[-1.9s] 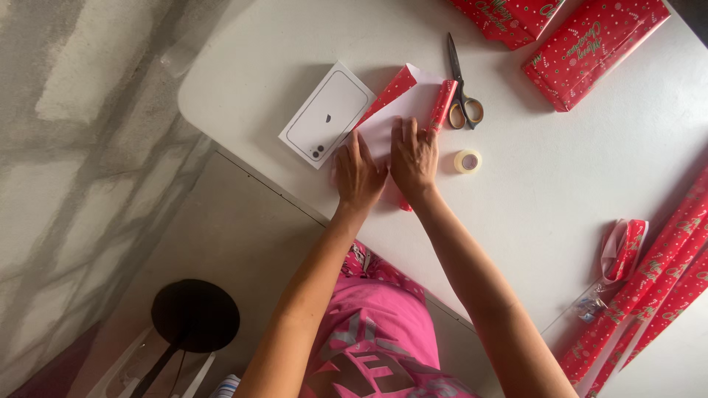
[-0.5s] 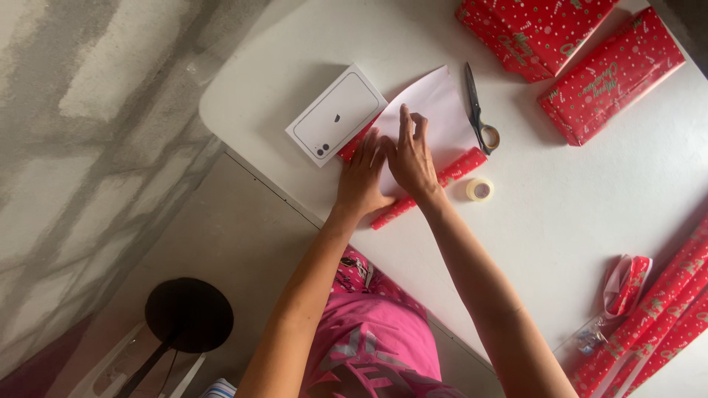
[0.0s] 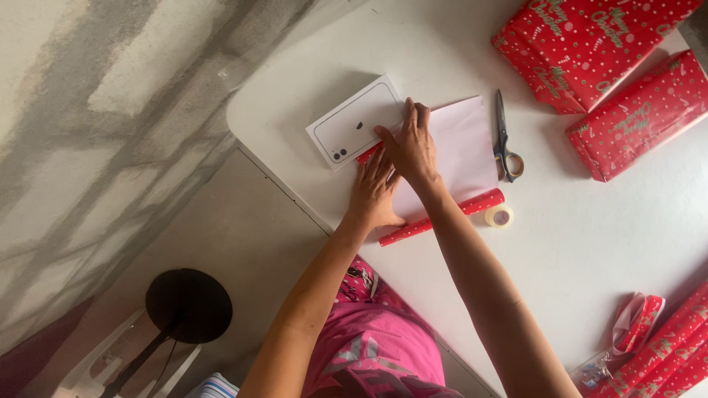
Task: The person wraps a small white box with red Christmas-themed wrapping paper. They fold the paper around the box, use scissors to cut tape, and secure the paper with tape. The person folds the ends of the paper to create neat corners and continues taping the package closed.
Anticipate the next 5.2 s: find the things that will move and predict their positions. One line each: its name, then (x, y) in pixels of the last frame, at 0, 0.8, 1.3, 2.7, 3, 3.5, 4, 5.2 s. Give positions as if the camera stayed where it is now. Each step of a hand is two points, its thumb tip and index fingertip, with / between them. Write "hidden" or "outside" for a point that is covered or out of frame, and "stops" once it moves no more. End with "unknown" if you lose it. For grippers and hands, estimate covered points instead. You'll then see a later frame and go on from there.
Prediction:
small white phone box: (356, 122) (356, 122) (356, 122) (375, 99) (384, 114) (387, 150) (398, 166) (401, 176)
red Christmas wrapping paper sheet: (437, 166) (434, 165) (437, 166) (434, 172) (428, 168) (412, 159) (411, 158) (402, 145)
left hand: (402, 224)/(401, 158) (405, 225)/(402, 159) (403, 225)/(407, 159) (401, 218)/(409, 148) (395, 208)/(385, 155) (394, 194)/(388, 145) (381, 171)/(374, 123) (395, 124)/(387, 92)
right hand: (377, 128)/(412, 97) (365, 140)/(397, 93) (368, 156)/(350, 92) (378, 133)/(388, 67) (386, 151)/(397, 88) (378, 184)/(406, 123) (394, 202)/(421, 142) (404, 208)/(415, 151)

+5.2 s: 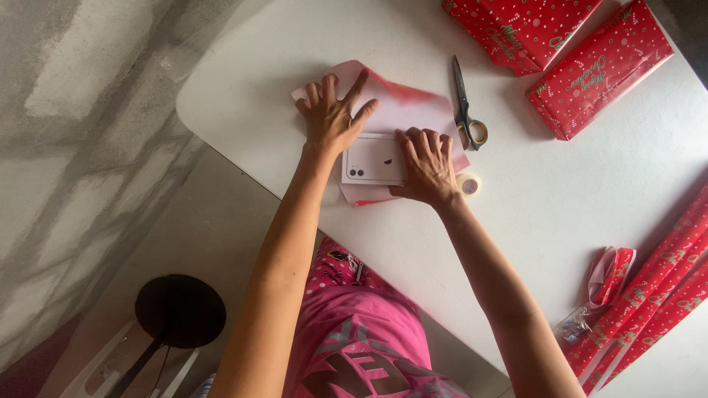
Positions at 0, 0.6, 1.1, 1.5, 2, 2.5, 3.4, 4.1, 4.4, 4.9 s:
red Christmas wrapping paper sheet: (385, 127) (382, 131) (382, 131) (382, 138) (387, 137) (384, 141) (377, 139) stops
left hand: (375, 106)/(363, 75) (394, 164)/(370, 104) (407, 185)/(388, 139) (409, 214)/(401, 191) (393, 196)/(390, 202) (372, 194)/(379, 196) (361, 177)/(359, 177) (368, 174)/(376, 164) (377, 181)/(374, 171) (380, 181)/(377, 167)
right hand: (394, 190)/(399, 131) (406, 181)/(391, 121) (405, 189)/(391, 126) (402, 185)/(391, 124) (399, 192)/(394, 130) (402, 201)/(393, 140) (403, 175)/(404, 164) (402, 167)/(409, 160) (401, 167)/(405, 149) (399, 166)/(407, 109)

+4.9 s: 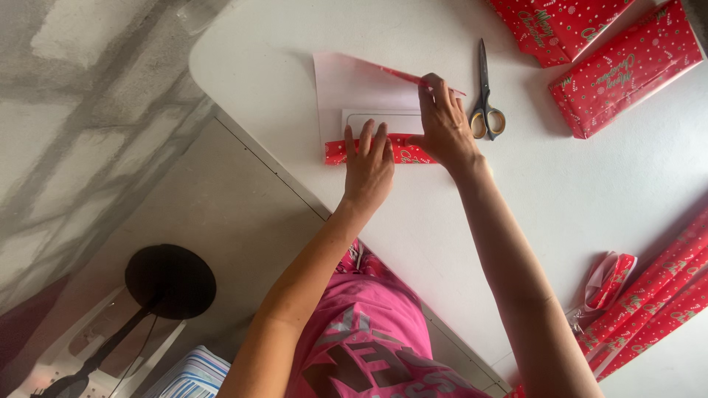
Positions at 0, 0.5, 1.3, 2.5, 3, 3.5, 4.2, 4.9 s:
red Christmas wrapping paper sheet: (387, 109) (387, 125) (391, 123) (389, 126) (388, 129) (387, 128) (384, 127) (379, 124)
left hand: (384, 158)/(382, 143) (380, 150)/(378, 137) (389, 155)/(380, 134) (398, 162)/(388, 119) (396, 161)/(388, 119) (394, 158)/(386, 116) (395, 156)/(397, 139) (402, 163)/(398, 128)
right hand: (405, 144)/(421, 82) (407, 145)/(414, 124) (419, 143)/(423, 125) (391, 142)/(411, 108) (386, 146)/(408, 110) (383, 145)/(406, 108) (393, 146)/(407, 108) (460, 146)/(457, 140)

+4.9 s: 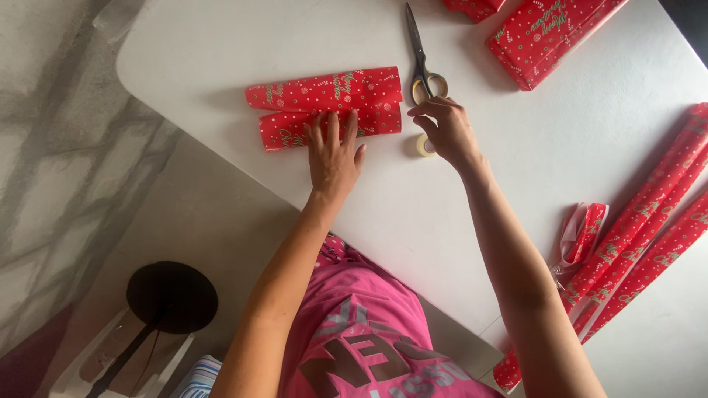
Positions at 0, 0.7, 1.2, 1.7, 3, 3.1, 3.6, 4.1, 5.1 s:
roll of clear tape: (427, 145) (426, 143) (426, 143) (427, 146) (447, 213) (447, 212) (430, 216) (430, 237) (429, 268)
left hand: (363, 145)/(351, 110) (373, 156)/(372, 109) (373, 160)/(375, 113) (388, 168)/(372, 123) (419, 200)/(413, 187) (417, 200)/(411, 186) (413, 201)/(399, 186) (400, 207)/(399, 196) (385, 216)/(393, 225)
right hand: (415, 118)/(411, 112) (399, 134)/(404, 129) (410, 155)/(426, 144) (416, 150)/(424, 138) (414, 199)/(423, 183) (418, 199)/(427, 184) (433, 195)/(443, 190) (427, 197)/(425, 184) (422, 221)/(423, 215)

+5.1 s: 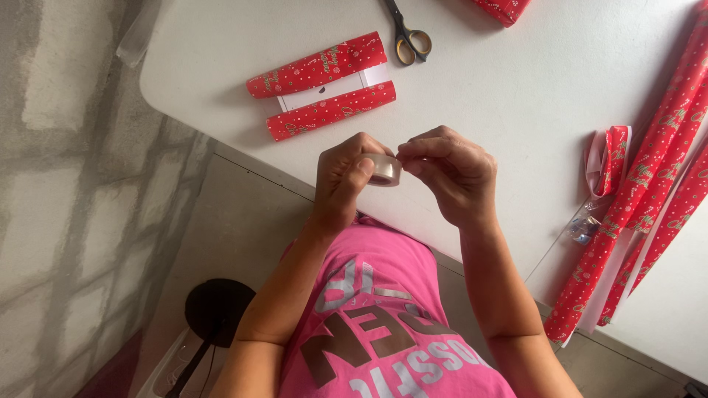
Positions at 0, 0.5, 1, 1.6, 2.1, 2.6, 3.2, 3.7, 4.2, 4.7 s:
roll of clear tape: (382, 169) (379, 173) (373, 176) (371, 177) (376, 181) (380, 180) (376, 178) (382, 174) (386, 166) (394, 145)
left hand: (368, 161)/(381, 171) (367, 162)/(381, 173) (363, 153)/(361, 177) (357, 155)/(369, 176) (364, 162)/(369, 182) (368, 157)/(364, 180) (364, 154)/(362, 178) (367, 146)/(367, 175) (372, 135)/(396, 147) (400, 168)/(380, 136)
right hand: (405, 161)/(404, 153) (400, 166)/(401, 161) (392, 168)/(401, 164) (396, 177)/(395, 159) (397, 171)/(406, 170) (408, 175)/(413, 169) (396, 163)/(400, 164) (402, 174)/(411, 163) (418, 165)/(414, 161) (429, 149)/(429, 149)

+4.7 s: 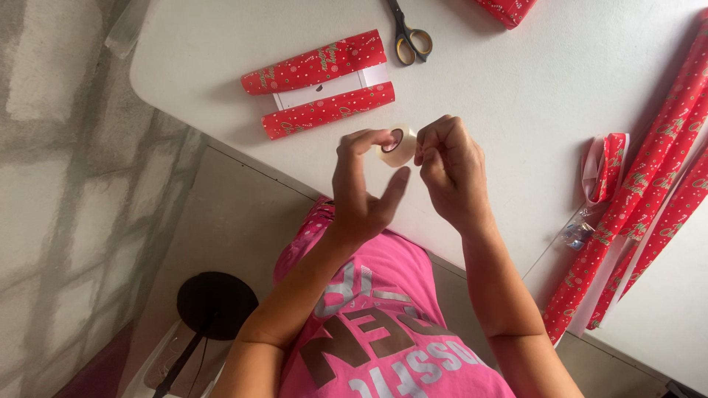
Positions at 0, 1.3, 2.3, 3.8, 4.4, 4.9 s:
roll of clear tape: (397, 145) (410, 175) (398, 115) (375, 60) (360, 70) (345, 76)
black and gold scissors: (402, 25) (402, 25) (402, 25) (397, 23) (407, 56) (412, 79)
left hand: (403, 168)/(384, 135) (415, 165)/(405, 146) (404, 103)/(415, 79) (379, 47)/(384, 23) (366, 58)/(370, 33) (348, 71)/(352, 43)
right hand: (433, 150)/(432, 150) (439, 135)/(436, 141) (433, 74)/(430, 81) (401, 44)/(416, 47) (423, 81)/(428, 78) (413, 112)/(439, 105)

